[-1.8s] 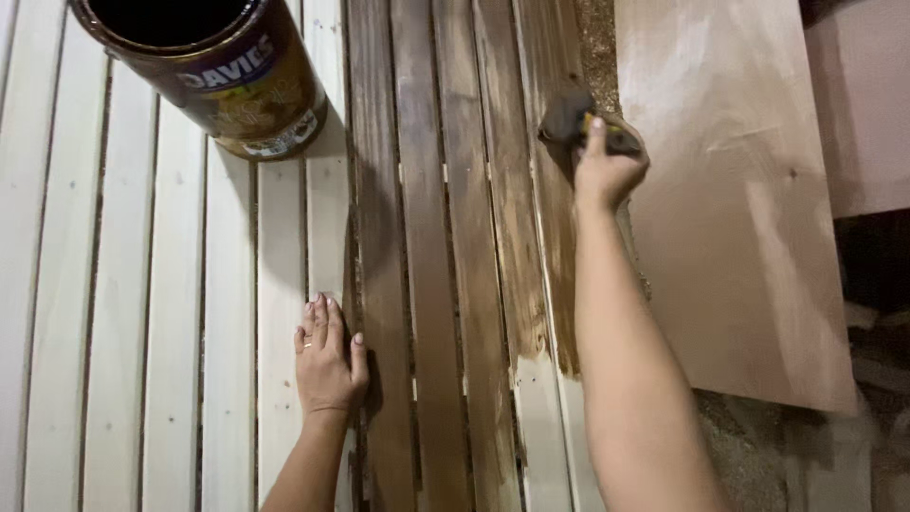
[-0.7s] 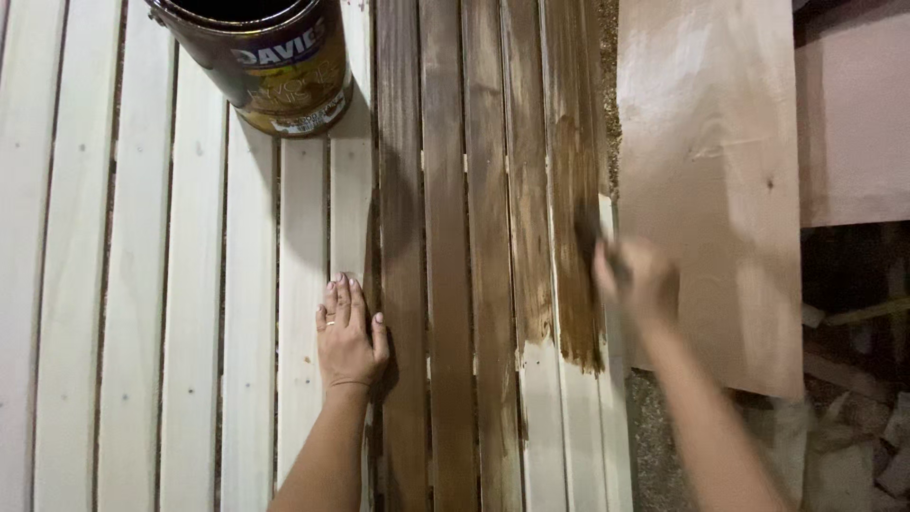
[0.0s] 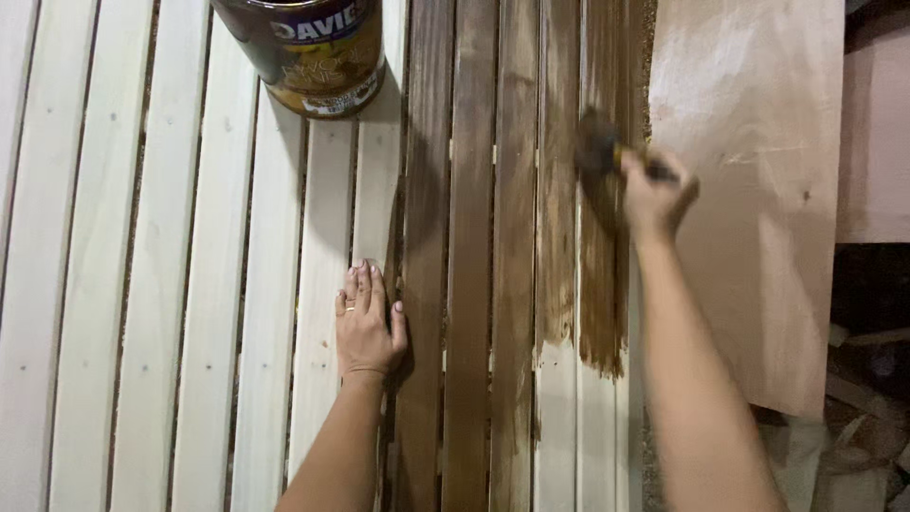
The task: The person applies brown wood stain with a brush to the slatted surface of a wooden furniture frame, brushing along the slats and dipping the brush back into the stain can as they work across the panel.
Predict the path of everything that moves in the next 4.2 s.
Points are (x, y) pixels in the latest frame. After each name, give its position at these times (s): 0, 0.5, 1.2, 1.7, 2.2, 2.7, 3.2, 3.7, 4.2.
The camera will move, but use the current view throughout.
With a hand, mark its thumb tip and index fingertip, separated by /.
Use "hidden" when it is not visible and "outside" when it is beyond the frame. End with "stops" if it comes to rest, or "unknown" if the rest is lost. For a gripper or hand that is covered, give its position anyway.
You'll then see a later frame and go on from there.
paintbrush with black and yellow handle: (616, 154) (626, 415) (594, 102) (610, 298) outside outside (595, 418) outside (588, 509)
left hand: (393, 303)/(370, 266) (393, 303)/(371, 265) (386, 305)/(364, 266) (385, 294)/(362, 255) (413, 347)/(401, 308) outside/(486, 476) outside/(470, 472) (488, 511)/(467, 469) outside/(465, 470)
right hand: (633, 158)/(636, 157) (642, 424)/(642, 415) (595, 119)/(599, 101) (617, 331)/(617, 311) outside outside (603, 409)/(604, 369) outside/(568, 495) (594, 505)/(589, 484)

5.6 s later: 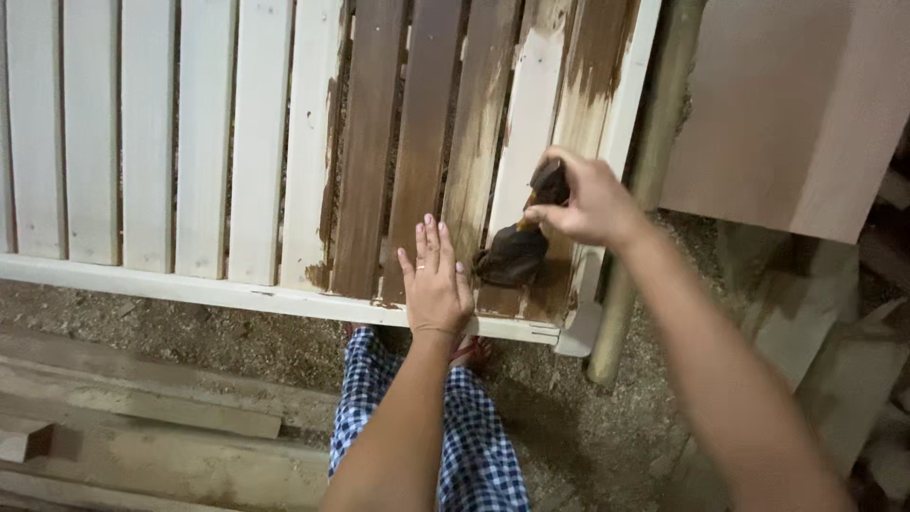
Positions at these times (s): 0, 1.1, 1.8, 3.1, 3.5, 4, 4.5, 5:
paintbrush with black and yellow handle: (528, 228) (562, 9) (539, 175) (559, 163) (545, 132) (525, 176) (506, 271) (483, 102)
left hand: (456, 266)/(439, 223) (457, 263)/(437, 221) (457, 261)/(439, 219) (458, 260)/(440, 219) (458, 261)/(439, 219) (461, 256)/(441, 214) (407, 242)/(379, 202) (409, 252)/(387, 211)
right hand: (523, 228)/(530, 205) (562, 16)/outside (533, 207)/(545, 190) (607, 139)/(593, 145) (565, 75)/(561, 87) (539, 174)/(527, 176) (510, 248)/(506, 247) (461, 125)/(471, 104)

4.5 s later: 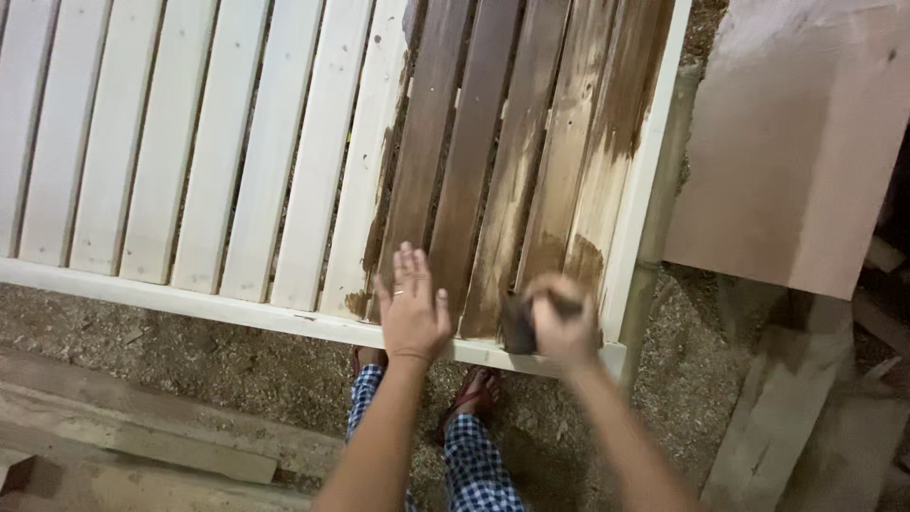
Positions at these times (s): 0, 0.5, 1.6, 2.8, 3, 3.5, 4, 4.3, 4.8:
paintbrush with black and yellow handle: (532, 316) (521, 165) (544, 143) (625, 94) (603, 89) (565, 261) (600, 336) (663, 102) (574, 314)
left hand: (436, 285)/(413, 247) (436, 294)/(418, 255) (437, 294)/(416, 256) (432, 294)/(411, 255) (433, 297)/(413, 258) (436, 302)/(418, 262) (495, 309)/(474, 269) (528, 321)/(508, 280) (517, 311)/(498, 271)
right hand: (536, 294)/(533, 293) (501, 183)/(509, 165) (537, 137)/(554, 104) (623, 98)/(625, 84) (582, 112)/(598, 86) (568, 297)/(560, 270) (610, 345)/(601, 329) (657, 118)/(654, 110) (574, 328)/(562, 314)

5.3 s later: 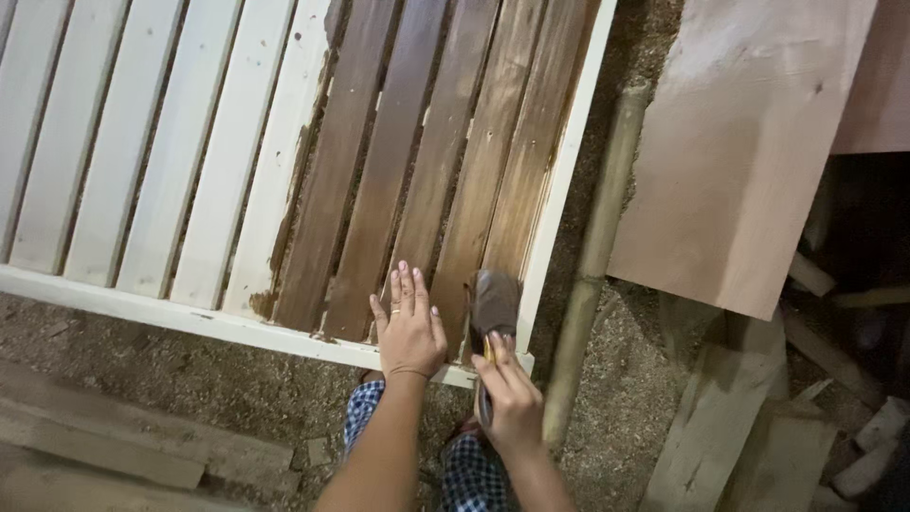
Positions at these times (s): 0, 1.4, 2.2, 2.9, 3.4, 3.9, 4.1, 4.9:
paintbrush with black and yellow handle: (492, 336) (527, 327) (514, 396) (502, 323) (507, 252) (534, 286) (551, 157) (569, 91)
left hand: (431, 308)/(414, 268) (434, 306)/(419, 263) (433, 305)/(417, 261) (437, 299)/(421, 257) (442, 298)/(426, 254) (446, 302)/(431, 258) (444, 302)/(429, 258) (438, 311)/(422, 268)
right hand: (487, 345)/(480, 336) (527, 325)/(529, 320) (514, 398)/(511, 385) (494, 296)/(509, 303) (496, 223)/(507, 237) (532, 238)/(535, 256) (541, 118)/(541, 126) (573, 52)/(574, 57)

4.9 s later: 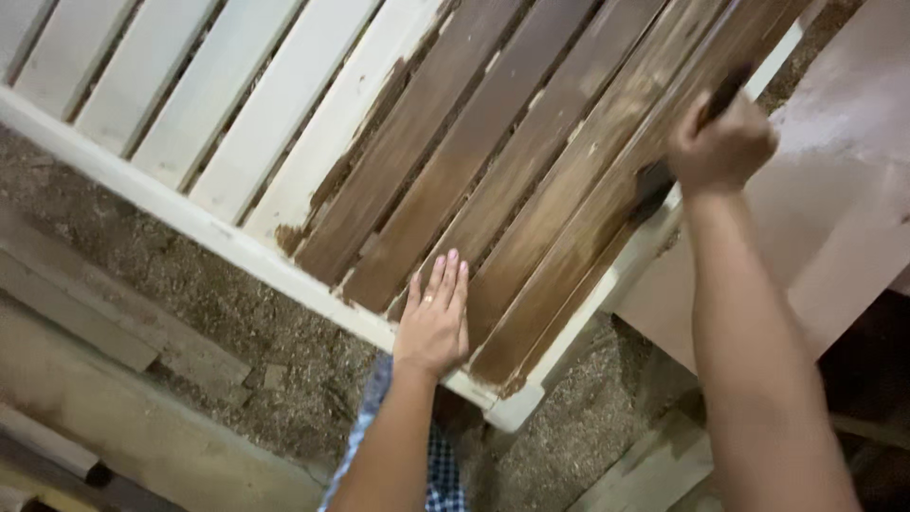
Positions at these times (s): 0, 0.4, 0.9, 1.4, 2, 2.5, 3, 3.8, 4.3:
paintbrush with black and yellow handle: (688, 142) (636, 221) (702, 170) (625, 231) outside (709, 149) (673, 225) (538, 370) (631, 242)
left hand: (459, 313)/(459, 264) (456, 326)/(457, 278) (448, 326)/(448, 281) (437, 313)/(432, 266) (435, 307)/(431, 260) (437, 305)/(433, 254) (442, 303)/(439, 255) (443, 297)/(441, 250) (439, 288)/(438, 240)
right hand: (714, 103)/(710, 109) (635, 186)/(636, 194) (730, 137)/(720, 147) (667, 173)/(652, 190) outside (726, 162)/(701, 157) (661, 247)/(656, 233) (549, 396)/(534, 370) (621, 277)/(600, 268)

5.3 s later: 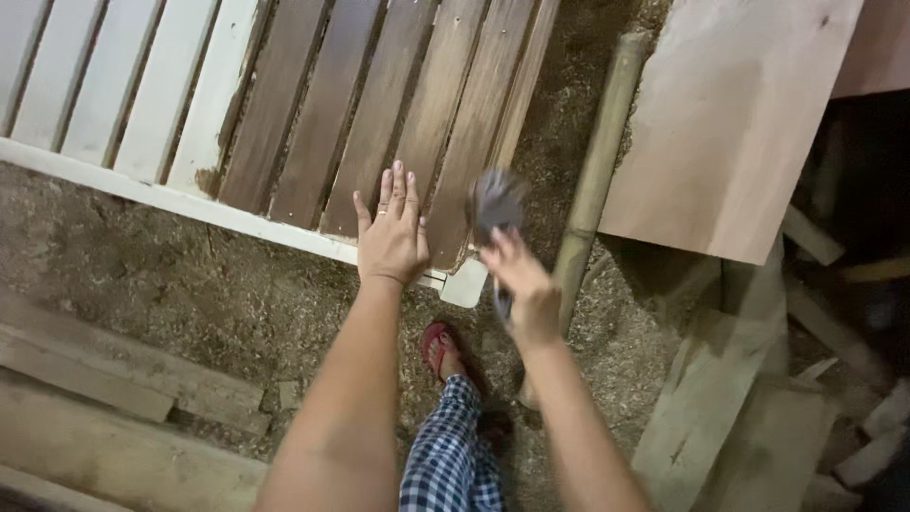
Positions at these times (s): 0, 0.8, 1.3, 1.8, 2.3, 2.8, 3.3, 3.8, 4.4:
paintbrush with black and yellow handle: (499, 235) (528, 203) (538, 226) (517, 206) (562, 34) (484, 274) (558, 21) (499, 203) outside
left hand: (419, 221)/(407, 174) (421, 226)/(407, 175) (417, 228)/(402, 175) (417, 233)/(405, 178) (417, 238)/(407, 182) (419, 238)/(409, 185) (416, 247)/(406, 197) (416, 259)/(403, 209) (424, 254)/(395, 208)
right hand: (497, 268)/(483, 262) (539, 203)/(534, 192) (550, 221)/(548, 218) (529, 197)/(535, 189) (557, 44)/(563, 39) (480, 298)/(479, 280) (551, 40)/(553, 23) (491, 239)/(497, 211) outside

